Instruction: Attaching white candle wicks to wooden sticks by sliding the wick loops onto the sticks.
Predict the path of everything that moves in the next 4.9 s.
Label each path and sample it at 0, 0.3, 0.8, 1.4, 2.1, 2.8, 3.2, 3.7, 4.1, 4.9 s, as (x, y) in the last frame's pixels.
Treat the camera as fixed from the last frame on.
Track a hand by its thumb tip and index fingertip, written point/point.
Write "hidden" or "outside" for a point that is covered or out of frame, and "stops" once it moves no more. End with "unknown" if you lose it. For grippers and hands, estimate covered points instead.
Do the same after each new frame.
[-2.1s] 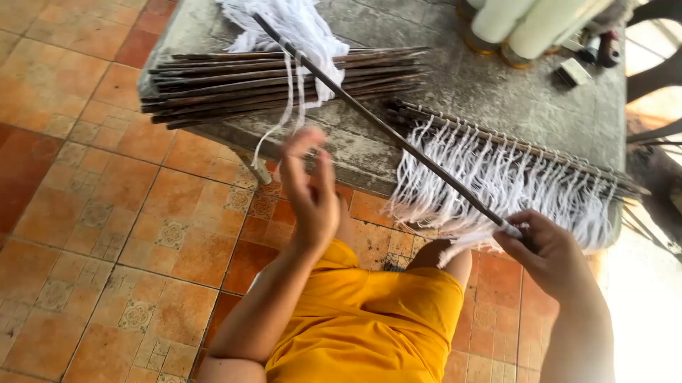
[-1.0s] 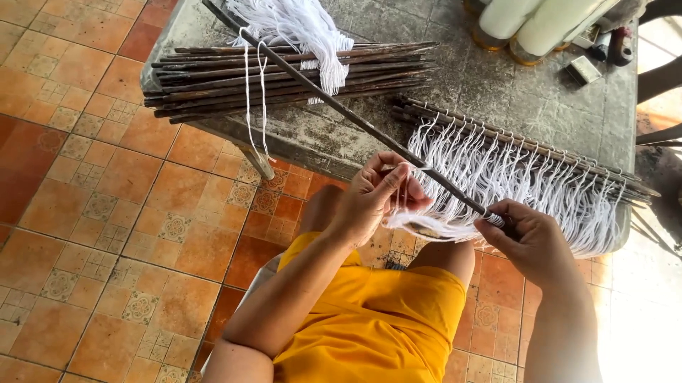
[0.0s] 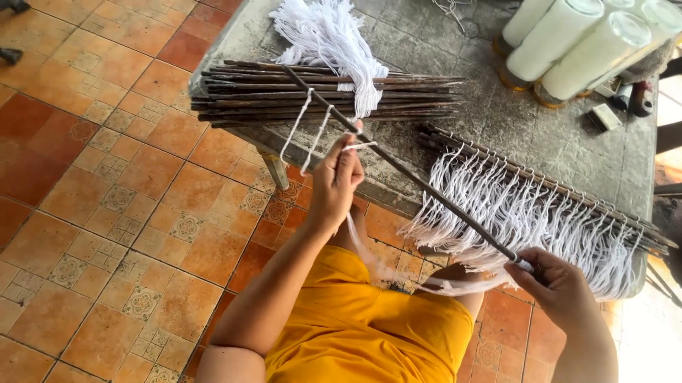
wooden stick with white wicks: (410, 174) (417, 176) (420, 169) (371, 114) (356, 142) (355, 128) (362, 139) (374, 154) (386, 133) (347, 138)
left hand: (352, 153)/(362, 131) (341, 149)/(354, 130) (359, 167)/(378, 172) (471, 253)/(471, 222) (438, 210)/(448, 221) (450, 216)/(454, 233) (426, 208)/(415, 170) (330, 148)/(337, 119) (354, 208)/(359, 215) (435, 225)/(441, 228)
right hand: (511, 275)/(507, 267) (516, 279)/(518, 272) (526, 271)/(526, 262) (477, 230)/(474, 228) (475, 248)/(472, 233) (468, 232)/(465, 224) (468, 233)/(468, 233) (487, 252)/(486, 241) (497, 246)/(499, 235) (469, 248)/(470, 245)

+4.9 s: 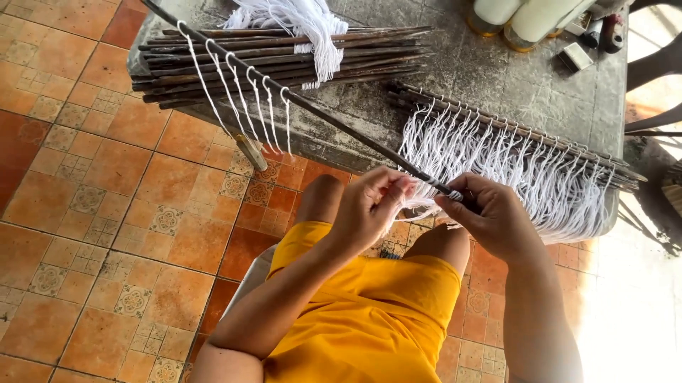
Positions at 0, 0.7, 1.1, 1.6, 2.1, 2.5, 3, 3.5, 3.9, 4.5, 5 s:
wooden stick with white wicks: (304, 104) (348, 123) (347, 127) (351, 96) (307, 106) (294, 120) (311, 105) (307, 107) (315, 119) (309, 116) (318, 116)
left hand: (404, 186)/(411, 189) (334, 148)/(342, 148) (324, 141)/(321, 123) (339, 239)/(329, 246) (411, 194)/(417, 197) (397, 193)/(404, 193) (412, 197)/(415, 199) (412, 201)/(411, 190) (347, 159)/(356, 160) (400, 191)/(393, 172) (342, 154)/(351, 152)
right hand: (442, 206)/(442, 203) (456, 206)/(456, 204) (454, 207)/(453, 204) (458, 193)/(460, 188) (437, 205)/(435, 196) (428, 209)/(427, 198) (420, 200)/(422, 188) (425, 207)/(432, 191) (430, 210)/(432, 199) (433, 205)/(429, 189) (441, 207)/(446, 199)

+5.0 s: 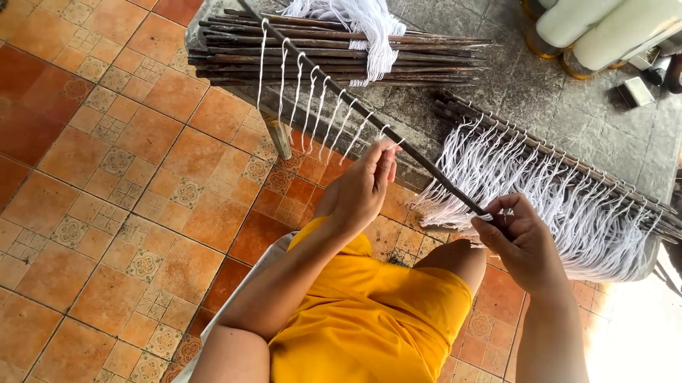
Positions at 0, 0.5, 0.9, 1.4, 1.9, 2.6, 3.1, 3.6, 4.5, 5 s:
wooden stick with white wicks: (368, 115) (393, 103) (388, 104) (393, 103) (389, 107) (364, 109) (359, 119) (358, 115) (358, 119) (363, 117)
left hand: (389, 157)/(398, 157) (412, 237)/(404, 243) (472, 212)/(476, 208) (480, 214)/(482, 210) (442, 176)/(448, 178) (473, 208)/(473, 206) (466, 205)/(470, 210) (459, 204)/(462, 204) (421, 181)/(430, 181) (428, 182)/(430, 176)
right hand: (479, 226)/(485, 218) (490, 215)/(497, 206) (490, 219)/(494, 209) (490, 225)/(496, 206) (491, 224)/(494, 214) (483, 229)/(488, 216) (476, 230)/(479, 218) (476, 227)/(484, 215) (473, 225)/(474, 215) (474, 222)/(475, 212)

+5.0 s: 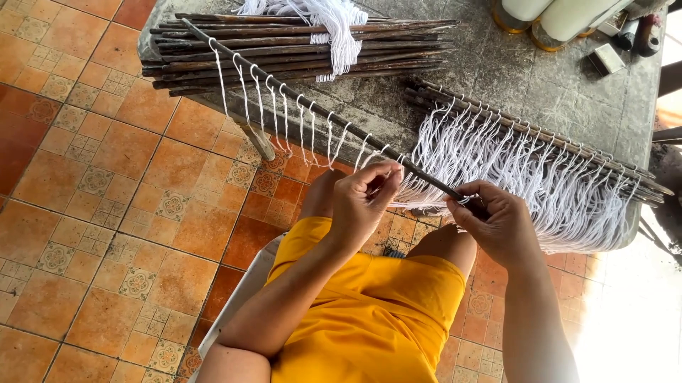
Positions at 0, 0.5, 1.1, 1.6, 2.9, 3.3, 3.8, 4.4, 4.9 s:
wooden stick with white wicks: (328, 115) (356, 98) (333, 100) (340, 103) (366, 123) (385, 144) (381, 142) (379, 144) (398, 153)
left hand: (399, 176)/(400, 171) (388, 204)/(394, 197) (455, 204)/(457, 197) (439, 194)/(443, 196) (386, 258)/(381, 259) (308, 157)/(286, 124) (344, 171)/(333, 137) (418, 196)/(425, 167) (472, 209)/(492, 195)
right hand: (451, 211)/(451, 201) (475, 201)/(480, 186) (475, 197)/(468, 188) (464, 210)/(470, 200) (511, 189)/(504, 197) (525, 201)/(516, 201) (520, 200)/(511, 198) (524, 203)/(513, 208) (553, 219)/(537, 227)

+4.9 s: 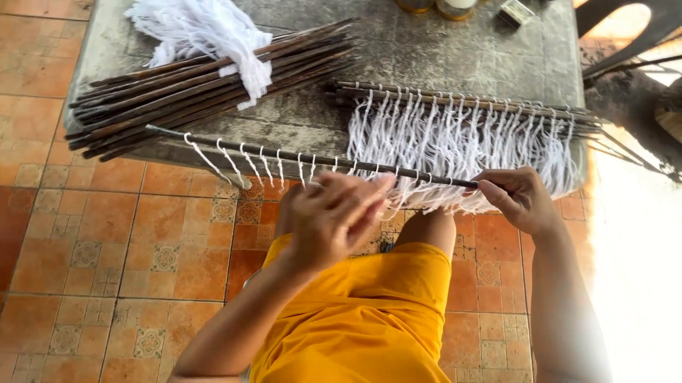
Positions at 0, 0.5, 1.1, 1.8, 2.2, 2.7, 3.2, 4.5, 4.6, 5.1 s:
wooden stick with white wicks: (325, 161) (439, 203) (466, 97) (463, 95) (459, 99) stops
wooden stick with white wicks: hidden hidden hidden hidden hidden hidden (217, 96) (247, 67) (282, 52) (231, 86)
left hand: (381, 199)/(385, 183) (400, 201)/(423, 182) (443, 99)/(442, 95) (435, 96)/(441, 85) (461, 169)/(461, 153) (420, 315)/(409, 304) (250, 98)/(251, 90) (371, 200)/(367, 211) (386, 222)/(394, 192) (379, 181)/(387, 182)
right hand: (481, 184)/(474, 196) (664, 219)/(644, 234) (478, 118)/(506, 86) (464, 109)/(486, 88) (481, 103)/(485, 91) (479, 105)/(478, 93) (471, 93)/(484, 82) (381, 167)/(375, 134) (396, 158)/(396, 140) (388, 182)/(382, 155)

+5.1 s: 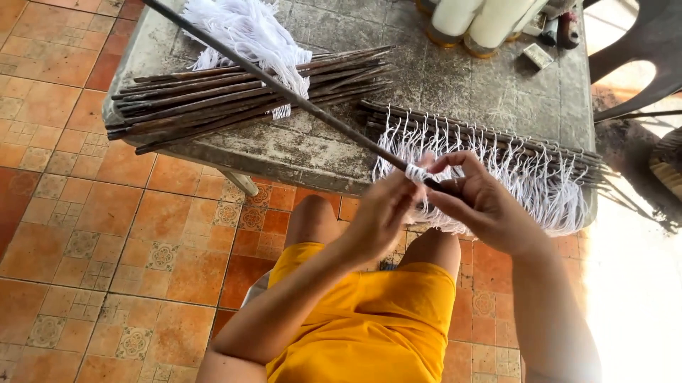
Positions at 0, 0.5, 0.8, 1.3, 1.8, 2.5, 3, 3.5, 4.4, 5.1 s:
wooden stick with white wicks: (293, 97) (302, 103) (295, 110) (292, 134) (257, 124) (306, 132) (362, 172) (372, 174) (383, 178) (388, 176)
left hand: (418, 199)/(425, 201) (421, 201)/(417, 186) (407, 202)/(412, 192) (369, 190)/(372, 186) (420, 215)/(415, 216) (373, 182)/(388, 194) (316, 180)/(314, 179) (326, 190)/(322, 191) (272, 152)/(270, 143) (285, 165)/(277, 139)
right hand: (432, 201)/(425, 176) (426, 203)/(423, 189) (425, 207)/(425, 193) (429, 215)/(426, 199) (425, 218)/(417, 204) (434, 216)/(430, 210) (467, 240)/(465, 242) (481, 244)/(479, 240) (485, 242)/(485, 241) (488, 241)/(486, 239)

